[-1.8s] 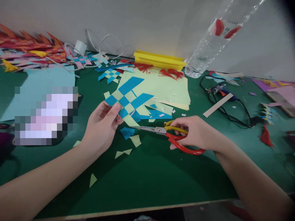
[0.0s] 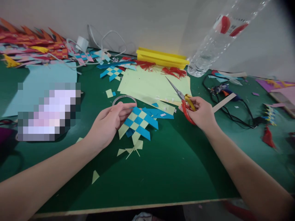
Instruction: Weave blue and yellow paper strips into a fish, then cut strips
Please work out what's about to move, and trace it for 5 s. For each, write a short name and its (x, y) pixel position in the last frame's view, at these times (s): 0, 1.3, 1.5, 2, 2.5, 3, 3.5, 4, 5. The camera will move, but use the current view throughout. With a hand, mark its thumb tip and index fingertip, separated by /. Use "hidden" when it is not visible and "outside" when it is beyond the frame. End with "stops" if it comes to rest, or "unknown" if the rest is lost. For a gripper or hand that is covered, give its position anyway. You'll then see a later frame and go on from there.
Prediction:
blue and yellow woven paper fish: (137, 121) (135, 118) (135, 118) (136, 120) (148, 129) (156, 128) (155, 127) (154, 129) (150, 126)
scissors with red and yellow handles: (184, 101) (177, 102) stops
left hand: (124, 101)/(135, 105) (130, 109)/(128, 100) (129, 108)/(127, 101) (131, 109)/(128, 103) (143, 121)/(143, 115) (147, 127)/(147, 103) (146, 127)/(144, 124) (146, 126)/(147, 117) (144, 124)/(145, 115)
right hand: (179, 108)/(186, 101) (178, 112)/(182, 102) (179, 111)/(184, 101) (180, 109)/(187, 96) (159, 132)/(159, 122) (165, 128)/(162, 121) (171, 118)/(166, 119) (165, 131)/(165, 131) (167, 124)/(177, 136)

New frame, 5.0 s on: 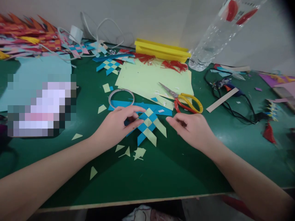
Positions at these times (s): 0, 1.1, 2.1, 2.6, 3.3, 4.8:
thin roll of tape: (121, 99) (121, 99) (121, 99) (121, 99) (144, 109) (135, 91)
left hand: (143, 120)/(144, 111) (147, 140)/(150, 139) (140, 130)/(150, 124) (127, 109)/(125, 109) (142, 124)/(149, 119) (142, 100)/(139, 100)
right hand: (167, 119)/(177, 131) (162, 132)/(155, 125) (165, 125)/(158, 123) (168, 122)/(161, 120) (160, 133)/(149, 117) (154, 100)/(148, 97)

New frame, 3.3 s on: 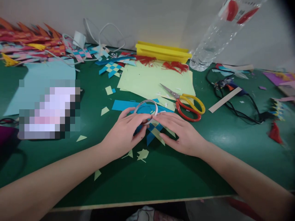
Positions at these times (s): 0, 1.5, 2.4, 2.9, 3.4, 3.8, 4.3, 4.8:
thin roll of tape: (146, 111) (137, 93) (136, 93) (135, 93) (136, 93) (135, 91) (141, 95) (142, 96)
left hand: (145, 125)/(151, 120) (144, 102)/(141, 101) (143, 102)/(143, 101) (142, 102)/(143, 100) (143, 102)/(144, 100) (142, 99)/(144, 95) (147, 103)/(146, 106) (146, 103)/(146, 107)
right hand: (162, 134)/(151, 118) (156, 101)/(150, 99) (153, 105)/(148, 102) (152, 103)/(148, 101) (152, 104)/(147, 98) (153, 104)/(147, 94) (152, 104)/(149, 94) (151, 105)/(151, 100)

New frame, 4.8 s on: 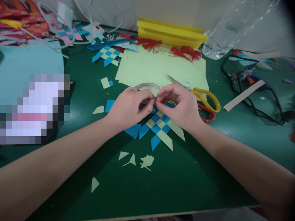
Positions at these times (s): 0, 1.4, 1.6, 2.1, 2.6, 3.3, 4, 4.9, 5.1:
thin roll of tape: (147, 92) (147, 92) (146, 92) (147, 93) (150, 94) (141, 83) (142, 86) stops
small white piece of tape: hidden hidden hidden hidden hidden (152, 100) (159, 101) (176, 111) (177, 108)
left hand: (151, 101)/(151, 104) (152, 101)/(151, 105) (152, 101)/(152, 105) (150, 102)/(150, 107) (153, 100)/(150, 109) (146, 87)/(146, 94) (141, 90)/(147, 90) (154, 123)/(158, 124) (160, 133)/(161, 132)
right hand: (157, 103)/(157, 97) (157, 104)/(157, 102) (157, 103)/(156, 103) (158, 101)/(156, 105) (160, 103)/(155, 107) (159, 108)/(149, 107) (160, 103)/(164, 107) (177, 114)/(174, 118) (180, 113)/(176, 110)

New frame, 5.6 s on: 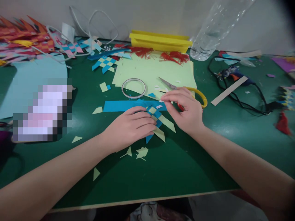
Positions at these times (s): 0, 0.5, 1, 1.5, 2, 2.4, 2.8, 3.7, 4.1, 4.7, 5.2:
small white piece of tape: (162, 100) (169, 96) hidden hidden hidden hidden hidden hidden hidden hidden hidden
left hand: (155, 132)/(157, 129) (154, 128)/(156, 129) (153, 127)/(154, 128) (152, 127)/(153, 128) (151, 126)/(152, 128) (151, 126)/(152, 129) (152, 127)/(153, 128) (150, 128)/(153, 130) (149, 128)/(154, 129) (149, 137)/(153, 134) (151, 143)/(157, 137)
right hand: (167, 102)/(161, 102) (174, 101)/(172, 103) (167, 140)/(160, 141) (160, 133)/(159, 133) (161, 130)/(158, 130) (161, 132)/(157, 131) (169, 137)/(156, 131) (162, 131)/(157, 131) (162, 131)/(159, 133) (161, 132)/(161, 133) (162, 131)/(157, 131)

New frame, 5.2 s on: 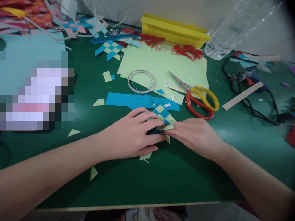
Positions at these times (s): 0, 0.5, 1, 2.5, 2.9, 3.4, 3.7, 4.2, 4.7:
right hand: (171, 133)/(164, 132) (171, 133)/(164, 132) (170, 133)/(164, 133) (169, 132)/(165, 133) (170, 133)/(167, 135) (169, 132)/(166, 134) (170, 131)/(166, 134) (170, 133)/(171, 137) (171, 131)/(171, 136)

